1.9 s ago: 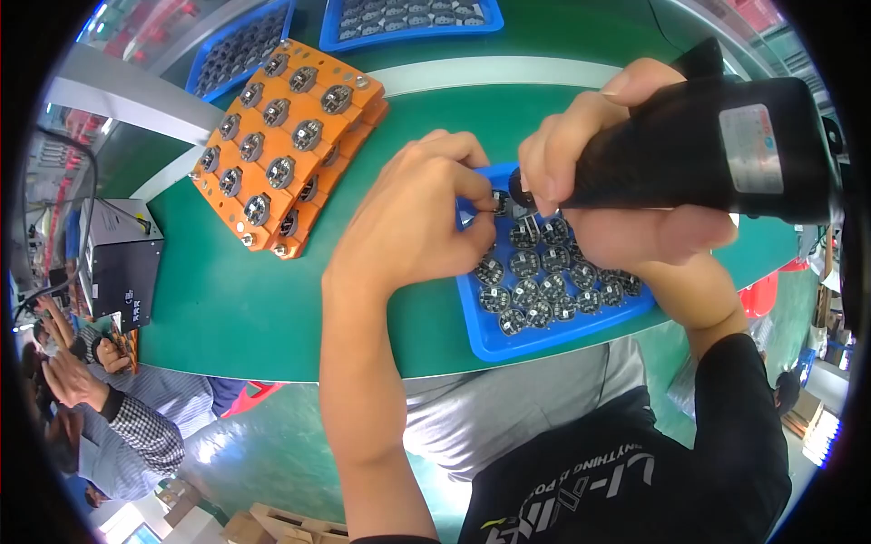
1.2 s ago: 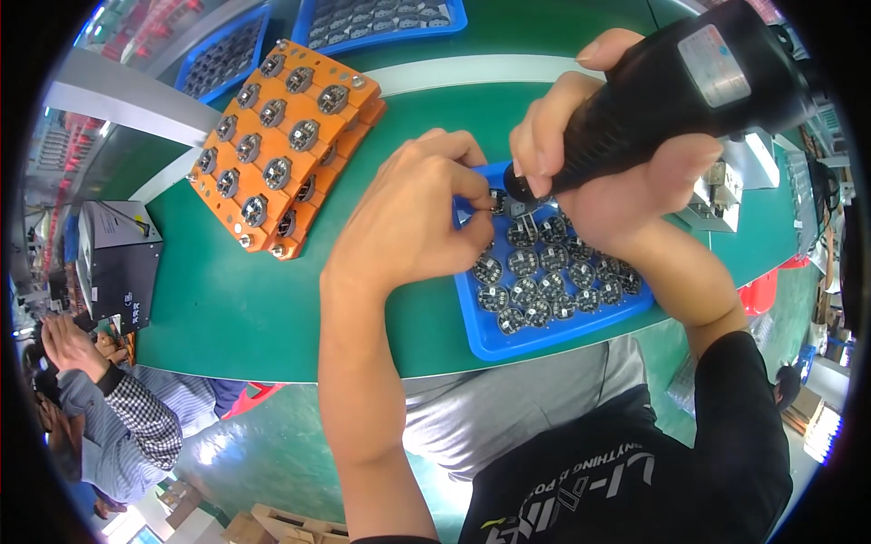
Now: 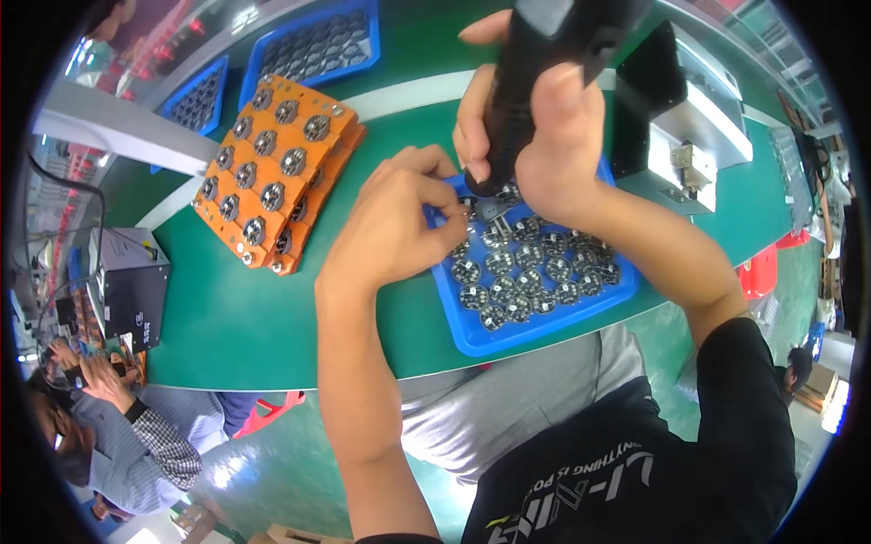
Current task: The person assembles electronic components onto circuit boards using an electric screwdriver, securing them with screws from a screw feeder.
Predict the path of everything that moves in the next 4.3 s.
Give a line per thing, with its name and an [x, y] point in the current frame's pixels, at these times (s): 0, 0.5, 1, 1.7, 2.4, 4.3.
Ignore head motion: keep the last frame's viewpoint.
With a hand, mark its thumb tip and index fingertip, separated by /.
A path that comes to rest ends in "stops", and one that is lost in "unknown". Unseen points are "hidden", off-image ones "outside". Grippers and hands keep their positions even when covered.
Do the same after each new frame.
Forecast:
black electric screwdriver: [533, 61] [799, 150] [782, 144] [508, 109] [470, 126] [706, 170]
left hand: [455, 223]/[454, 214] [451, 222]/[449, 208] [427, 205]/[455, 192] [421, 207]/[439, 200] [430, 202]/[439, 200] [469, 213]/[479, 197]
right hand: [550, 54]/[480, 34] [843, 211]/[830, 151] [825, 151]/[797, 129] [611, 22]/[473, 45] [452, 82]/[444, 96] [738, 195]/[743, 154]

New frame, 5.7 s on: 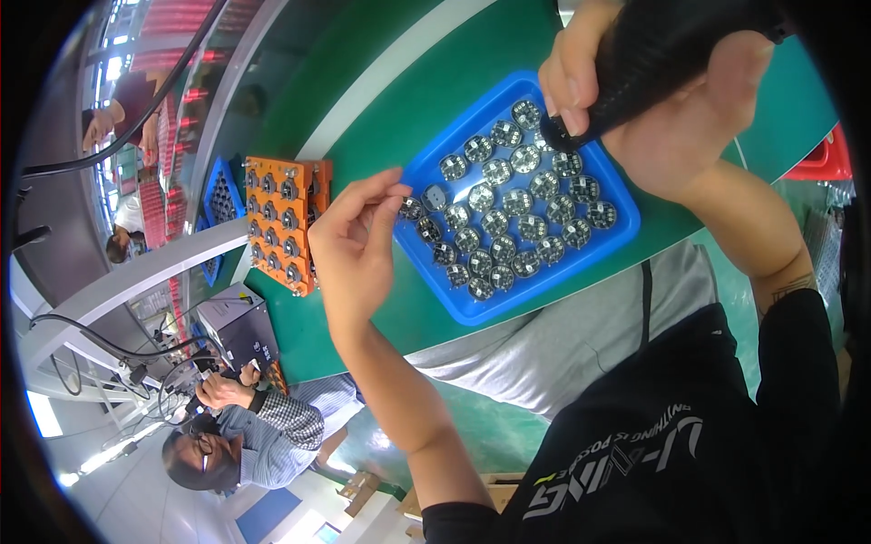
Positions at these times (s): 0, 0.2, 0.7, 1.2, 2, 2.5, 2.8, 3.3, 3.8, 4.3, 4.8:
black electric screwdriver: [660, 54] [661, 53] [659, 56] hidden hidden [386, 126] [415, 87] [332, 169] hidden hidden [400, 84]
small round circuit board: [410, 208] [427, 203] [432, 204] [449, 194] [442, 196] [445, 190] [449, 186] [443, 191] stops
left hand: [394, 196]/[397, 175] [412, 193]/[411, 163] [415, 192]/[410, 173] [432, 211]/[431, 203] [432, 222]/[431, 195] [429, 214]/[429, 198] [436, 214]/[434, 193] [440, 208]/[435, 198] [434, 211]/[427, 203] [402, 212]/[410, 193] [401, 211]/[424, 192]

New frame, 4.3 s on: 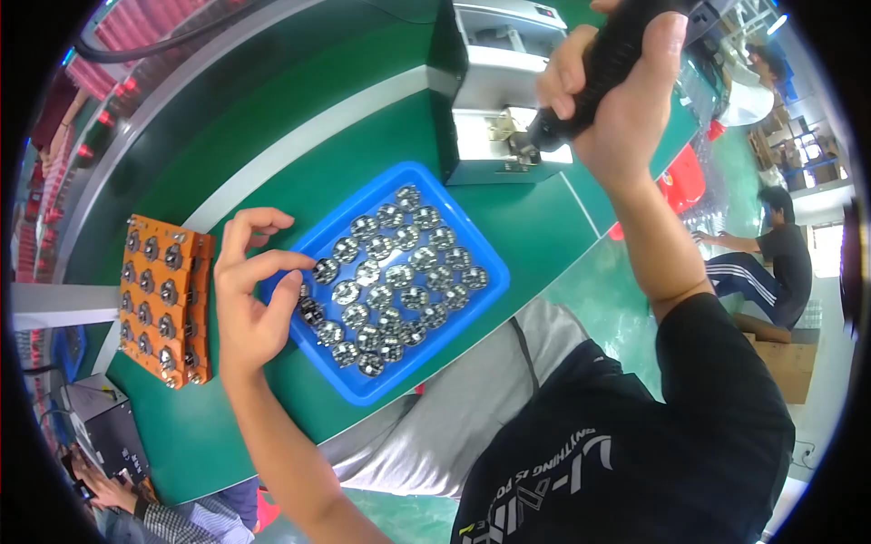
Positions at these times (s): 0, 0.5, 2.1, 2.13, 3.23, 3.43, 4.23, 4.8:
black electric screwdriver: [615, 57] [369, 125] [287, 191] [286, 192] [277, 184] [384, 82] [650, 182] [615, 103]
left hand: [296, 283]/[305, 264] [292, 284]/[315, 266] [293, 280]/[314, 266] [293, 279]/[315, 265] [308, 266]/[316, 251] [303, 277]/[312, 265] [297, 273]/[300, 254] [295, 283]/[298, 256]
right hand: [717, 71]/[658, 31] [542, 8]/[310, 16] [246, 116]/[262, 124] [244, 123]/[260, 128] [235, 141]/[246, 157] [688, 45]/outside [672, 191]/[712, 138] [657, 153]/[711, 36]

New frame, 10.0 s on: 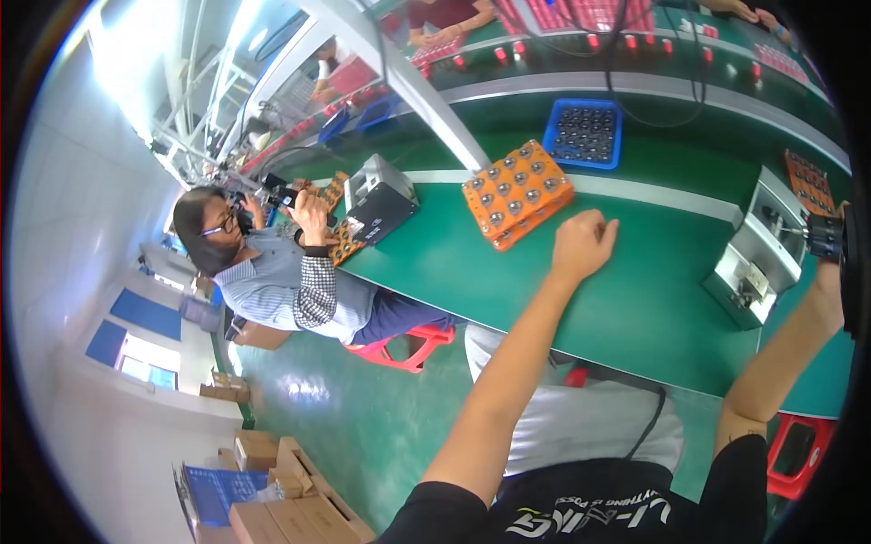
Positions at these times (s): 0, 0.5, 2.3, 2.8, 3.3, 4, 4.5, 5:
black electric screwdriver: hidden hidden hidden [804, 329] [744, 372] [674, 383] [685, 408] [709, 368]
orange fixture plate with twelve parts: [808, 182] [808, 182] [672, 176] [648, 241] [616, 274] [621, 284] stops
left hand: [613, 222]/[600, 232] [660, 218]/[655, 202] [663, 219]/[621, 142] [625, 293]/[599, 207] [569, 330]/[566, 230] [764, 248]/[765, 259] [701, 203]/[712, 215] [596, 340]/[543, 261]

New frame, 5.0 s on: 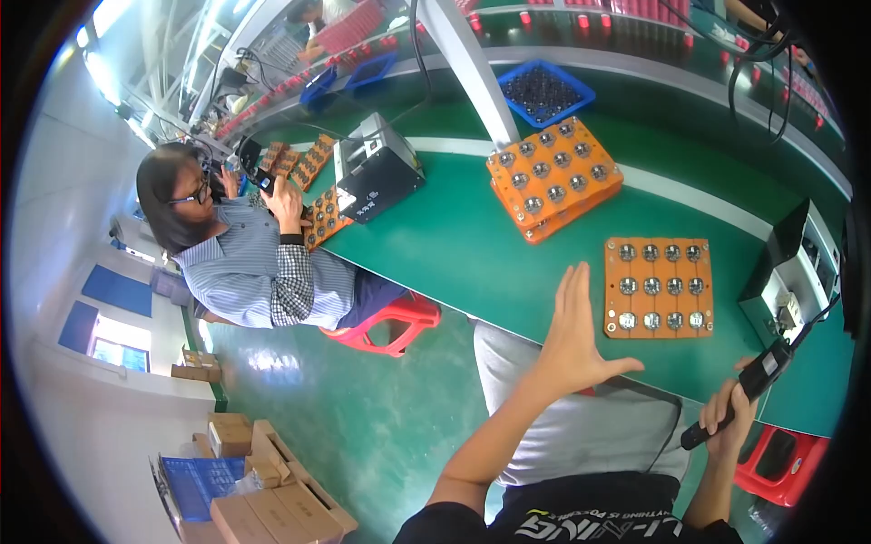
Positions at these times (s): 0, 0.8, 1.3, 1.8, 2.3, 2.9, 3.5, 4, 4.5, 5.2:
black electric screwdriver: [742, 390] [829, 347] hidden [834, 304] [792, 290] [783, 289] [782, 266] [846, 297] [818, 310] [772, 276]
orange fixture plate with twelve parts: [657, 287] [655, 284] [658, 284] [663, 281] [682, 277] [687, 269] stops
left hand: [638, 357]/[589, 264] [671, 249]/[664, 209] [658, 214]/[657, 221] [667, 208]/[666, 216] [670, 297]/[691, 299] [671, 319]/[692, 315] [675, 328]/[689, 320] [676, 324]/[691, 318] [674, 317]/[687, 310] [669, 324]/[691, 316]

